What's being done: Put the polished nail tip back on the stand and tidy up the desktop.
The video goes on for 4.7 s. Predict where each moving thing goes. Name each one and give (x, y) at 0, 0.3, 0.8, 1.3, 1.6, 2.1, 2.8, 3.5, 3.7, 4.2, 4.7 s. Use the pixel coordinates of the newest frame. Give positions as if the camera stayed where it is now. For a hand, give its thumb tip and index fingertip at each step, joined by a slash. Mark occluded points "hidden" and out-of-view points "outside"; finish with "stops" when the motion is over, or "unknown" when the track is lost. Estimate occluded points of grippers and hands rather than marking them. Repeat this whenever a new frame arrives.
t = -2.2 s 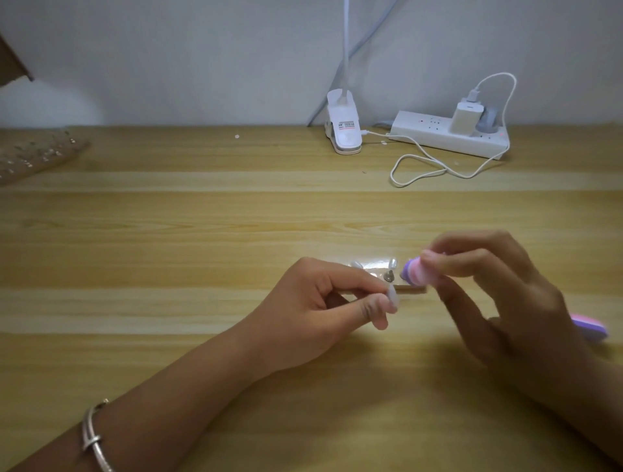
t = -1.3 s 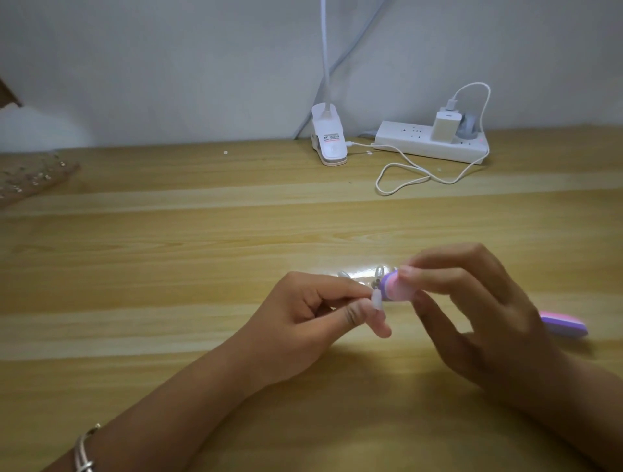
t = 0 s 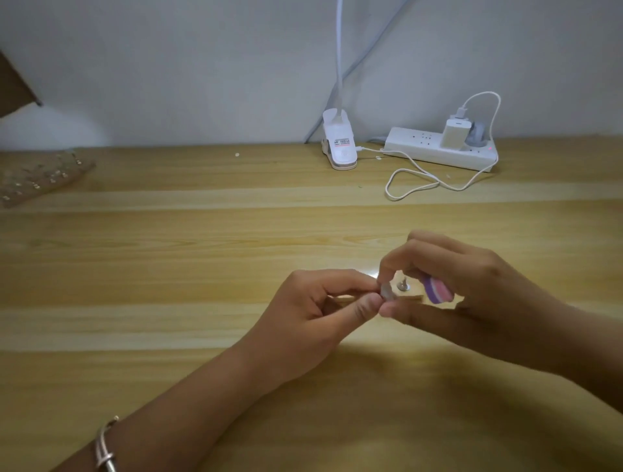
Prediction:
pink and purple nail buffer: (438, 289) (426, 259) (428, 273) (481, 303) (469, 299) (425, 301) (400, 302) (379, 323) (383, 315) (392, 305) (388, 303)
nail tip on metal holder: (386, 291) (379, 278) stops
nail tip on metal holder: (389, 279) (389, 279) (388, 278) (398, 296) (395, 308) (389, 301) hidden hidden hidden hidden hidden
left hand: (379, 296)/(390, 289) (349, 284)/(351, 269) (343, 295)/(348, 279) (387, 314)/(392, 285) (388, 317)/(395, 315) (384, 307)/(389, 304) (380, 311)/(389, 300) (374, 306)/(386, 301) (375, 306)/(385, 299) (381, 310)/(390, 302) (380, 307)/(388, 308)
right hand: (383, 305)/(381, 283) (380, 285)/(378, 268) (385, 296)/(384, 275) (394, 316)/(389, 282) (411, 319)/(392, 282) (433, 301)/(412, 300) (412, 299)/(396, 291) (404, 313)/(380, 311) (404, 306)/(383, 299) (413, 302)/(393, 287) (413, 298)/(390, 288)

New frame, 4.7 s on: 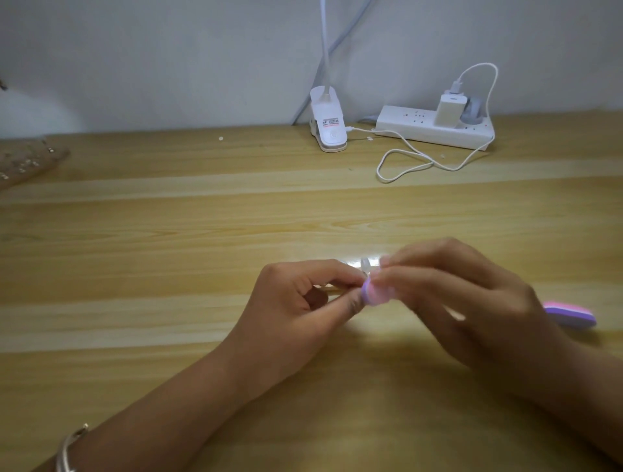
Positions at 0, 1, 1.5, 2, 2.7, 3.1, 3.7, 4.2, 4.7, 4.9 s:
pink and purple nail buffer: (377, 291) (377, 290) (361, 302) (375, 289) (363, 301) (376, 289) (383, 280) (370, 302) (377, 287) (384, 278)
left hand: (369, 296)/(377, 296) (370, 288)/(374, 286) (364, 284)/(369, 283) (369, 283)/(372, 282) (366, 288)/(369, 289) (366, 292)/(372, 290) (364, 284)/(368, 289) (358, 278)/(364, 286) (364, 284)/(367, 291) (363, 283)/(369, 288)
right hand: (403, 285)/(379, 275) (404, 283)/(381, 272) (386, 294)/(368, 285) (396, 285)/(379, 273) (387, 295)/(368, 287) (401, 285)/(380, 274) (406, 281)/(384, 267) (392, 296)/(371, 283) (400, 285)/(382, 267) (411, 277)/(385, 263)

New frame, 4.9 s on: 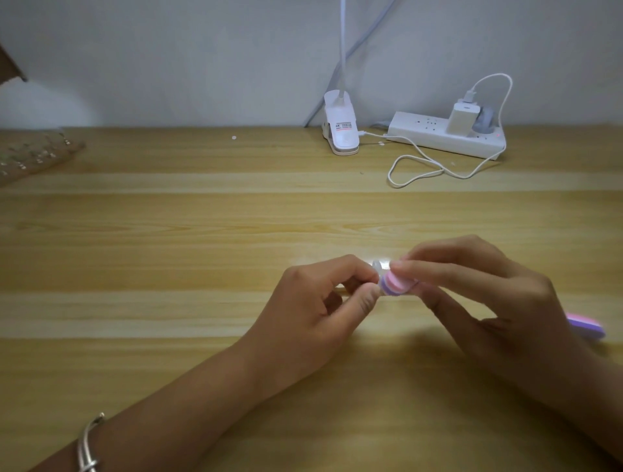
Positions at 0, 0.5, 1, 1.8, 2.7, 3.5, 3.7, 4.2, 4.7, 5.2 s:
pink and purple nail buffer: (396, 281) (398, 302) (394, 311) (385, 314) (380, 311) (415, 269) (399, 284) (382, 302) (369, 317) (398, 292)
left hand: (375, 285)/(381, 290) (373, 290)/(391, 293) (375, 289)/(393, 292) (373, 286)/(390, 291) (374, 293)/(394, 305) (378, 289)/(390, 312) (379, 284)/(381, 313) (370, 287)/(379, 315) (371, 291)/(372, 325) (370, 288)/(372, 318)
right hand: (423, 281)/(398, 266) (427, 291)/(396, 281) (423, 296)/(392, 289) (411, 306)/(389, 299) (405, 302)/(383, 298) (430, 274)/(419, 261) (415, 285)/(400, 275) (406, 299)/(386, 292) (400, 304)/(374, 299) (421, 287)/(398, 283)

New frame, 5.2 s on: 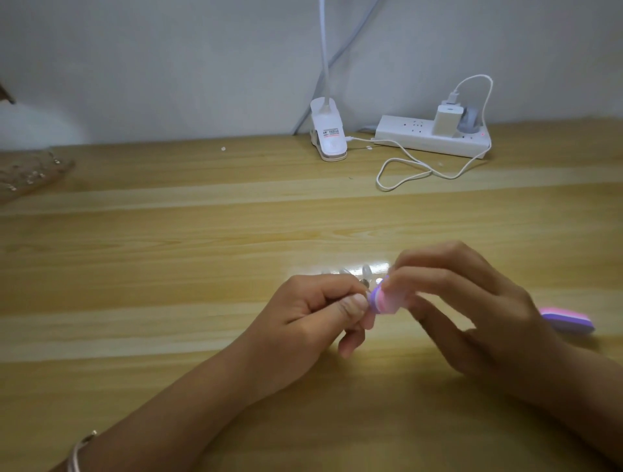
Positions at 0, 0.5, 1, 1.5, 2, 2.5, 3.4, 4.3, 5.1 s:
pink and purple nail buffer: (387, 297) (360, 334) (375, 315) (385, 301) (381, 302) (390, 293) (388, 297) (388, 295) (394, 282)
left hand: (360, 294)/(363, 323) (358, 291)/(359, 326) (361, 289)/(361, 326) (366, 290)/(378, 317) (369, 290)/(382, 313) (371, 283)/(380, 306) (372, 286)/(374, 322) (359, 291)/(362, 324) (370, 286)/(381, 308)
right hand: (411, 290)/(387, 287) (395, 311)/(366, 304) (399, 299)/(372, 298) (403, 295)/(387, 288) (402, 298)/(383, 290) (410, 289)/(389, 285) (406, 292)/(387, 288) (405, 294)/(387, 290) (408, 283)/(394, 271)

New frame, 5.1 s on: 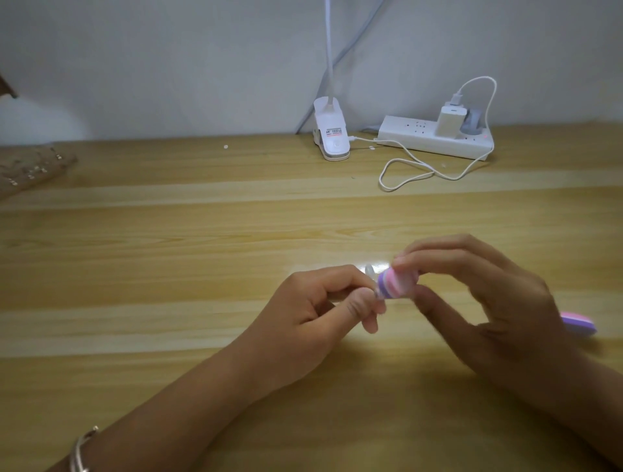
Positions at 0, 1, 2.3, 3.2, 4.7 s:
pink and purple nail buffer: (397, 282) (396, 273) (446, 297) (451, 314) (453, 306)
left hand: (374, 286)/(384, 308) (374, 290)/(383, 296) (376, 300)/(381, 296) (379, 302)/(394, 297) (380, 298)/(390, 298)
right hand: (411, 283)/(397, 270) (411, 273)/(398, 264) (430, 317)/(417, 294) (395, 305)/(387, 287) (398, 306)/(393, 297)

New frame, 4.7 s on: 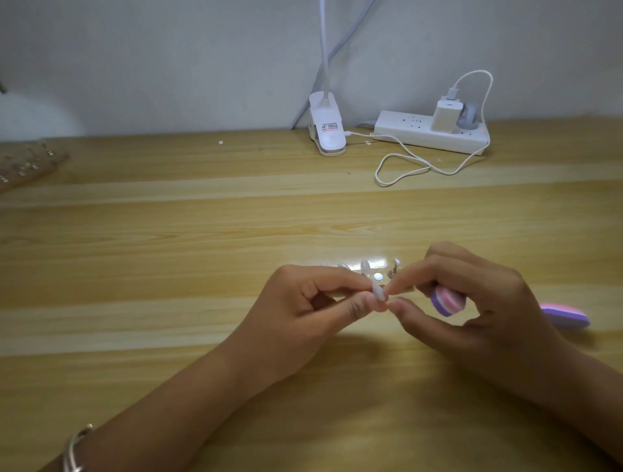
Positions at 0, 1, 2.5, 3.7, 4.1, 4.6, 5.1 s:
pink and purple nail buffer: (448, 300) (447, 292) (384, 290) (433, 295) (447, 257) (425, 264) (467, 256)
nail tip on metal holder: (379, 292) (373, 286) (369, 284) (379, 288) (394, 263) (379, 268) (380, 268)
nail tip on metal holder: (394, 269) (394, 269) (394, 269) (394, 269) (394, 269) (394, 269) (413, 256)
left hand: (375, 293)/(385, 293) (367, 294)/(377, 291) (366, 285)/(378, 287) (371, 290)/(386, 291) (346, 268)/(342, 267) (346, 290)/(341, 277) (340, 285)/(341, 259)
right hand: (393, 301)/(388, 291) (403, 291)/(395, 282) (386, 300)/(378, 275) (383, 297)/(379, 277) (395, 271)/(398, 260) (385, 278)/(381, 264) (407, 262)/(411, 253)

